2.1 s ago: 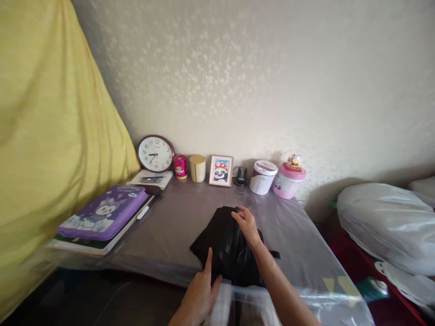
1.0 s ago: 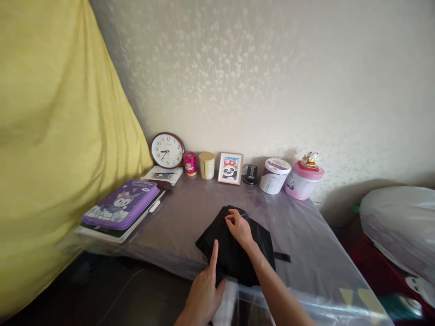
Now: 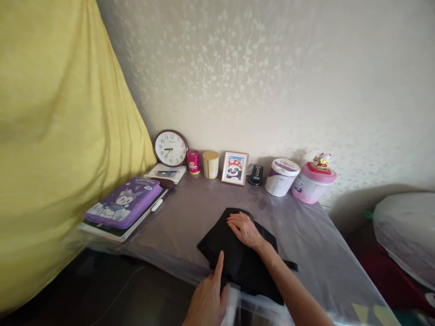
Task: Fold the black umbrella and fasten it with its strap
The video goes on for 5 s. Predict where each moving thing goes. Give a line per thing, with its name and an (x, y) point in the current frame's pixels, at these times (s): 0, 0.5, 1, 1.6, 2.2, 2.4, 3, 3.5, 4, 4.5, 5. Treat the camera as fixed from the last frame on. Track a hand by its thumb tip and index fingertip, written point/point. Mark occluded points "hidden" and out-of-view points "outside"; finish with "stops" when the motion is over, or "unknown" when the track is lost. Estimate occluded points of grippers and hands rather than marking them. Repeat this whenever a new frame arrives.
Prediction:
left hand: (226, 284)/(220, 253) (225, 282)/(218, 254) (223, 280)/(218, 253) (224, 281)/(219, 253) (224, 281)/(218, 254) (223, 282)/(217, 256) (223, 280)/(210, 253) (224, 281)/(223, 254) stops
right hand: (231, 222)/(227, 222) (227, 233)/(223, 233) (277, 235)/(274, 235) (274, 242)/(270, 244) (254, 222)/(250, 220) (245, 219)/(244, 215) (235, 230)/(232, 221) (238, 234)/(232, 232) (243, 228)/(233, 224) (248, 227)/(237, 221) (277, 237)/(273, 235)

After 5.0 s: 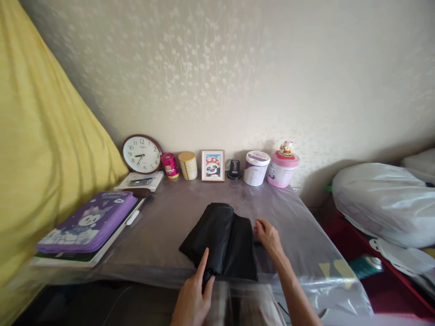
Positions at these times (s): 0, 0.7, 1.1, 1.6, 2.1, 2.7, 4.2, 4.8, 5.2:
left hand: (209, 274)/(206, 250) (209, 273)/(206, 250) (209, 273)/(206, 250) (210, 274)/(206, 249) (209, 275)/(207, 250) (209, 273)/(207, 250) (208, 276)/(195, 250) (210, 276)/(209, 251) (209, 277)/(207, 251)
right hand: (256, 222)/(253, 222) (248, 230)/(241, 227) (243, 236)/(238, 233) (238, 263)/(233, 265) (254, 227)/(251, 226) (247, 220)/(247, 226) (212, 223)/(210, 222) (221, 230)/(215, 227) (231, 204)/(228, 202)

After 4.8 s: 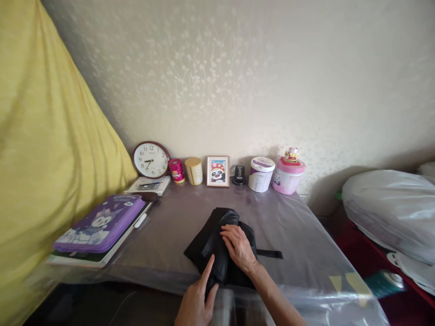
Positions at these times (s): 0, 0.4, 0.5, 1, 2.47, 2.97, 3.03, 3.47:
left hand: (214, 283)/(213, 257) (213, 283)/(211, 257) (213, 283)/(212, 257) (212, 283)/(210, 257) (215, 280)/(209, 255) (210, 276)/(203, 254) stops
right hand: (226, 236)/(219, 232) (236, 210)/(233, 208) (234, 211)/(232, 209) (222, 232)/(217, 229) (247, 233)/(240, 230) (243, 221)/(238, 219) stops

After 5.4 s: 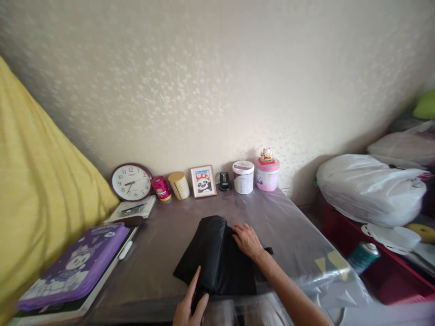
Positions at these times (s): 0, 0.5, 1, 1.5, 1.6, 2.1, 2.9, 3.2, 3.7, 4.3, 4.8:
right hand: (234, 234)/(232, 231) (242, 232)/(243, 235) (240, 232)/(242, 240) (226, 223)/(227, 224) (223, 224)/(224, 223) (210, 253)/(206, 248) (218, 231)/(212, 228) (217, 236)/(210, 234) (226, 229)/(219, 226) (243, 237)/(239, 234) (245, 233)/(241, 234)

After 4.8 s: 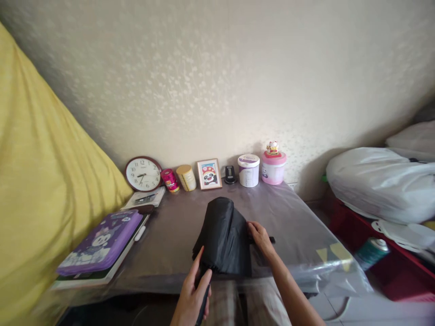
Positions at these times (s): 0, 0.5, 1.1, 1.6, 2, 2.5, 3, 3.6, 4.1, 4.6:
black folding umbrella: (221, 238) (224, 244) (219, 246) (219, 247) (217, 247) (216, 247) (217, 246) (228, 248) (229, 245) (220, 248)
left hand: (210, 268)/(200, 251) (212, 274)/(203, 257) (211, 274)/(202, 260) (213, 279)/(205, 262) (213, 283)/(207, 261) (213, 284)/(202, 260) (213, 283)/(212, 260) (208, 287)/(205, 261) (206, 277)/(199, 259) (205, 279)/(198, 265)
right hand: (248, 224)/(245, 225) (251, 224)/(250, 231) (249, 224)/(248, 233) (241, 216)/(238, 222) (230, 215)/(229, 218) (220, 235)/(218, 229) (221, 249)/(213, 245) (249, 207)/(243, 211) (243, 231)/(241, 235) (252, 236)/(245, 234)

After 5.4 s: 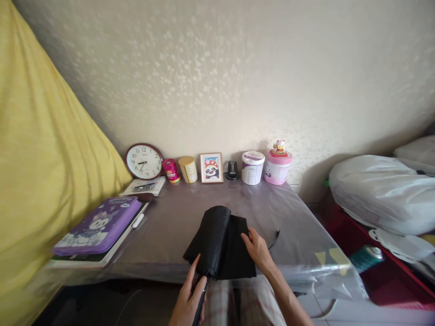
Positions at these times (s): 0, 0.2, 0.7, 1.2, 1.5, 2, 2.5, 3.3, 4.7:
right hand: (243, 234)/(244, 230) (240, 230)/(239, 229) (218, 222)/(223, 215) (215, 233)/(212, 225) (222, 243)/(218, 237) (205, 251)/(197, 250) (210, 242)/(201, 240) (246, 218)/(244, 219) (235, 224)/(236, 231)

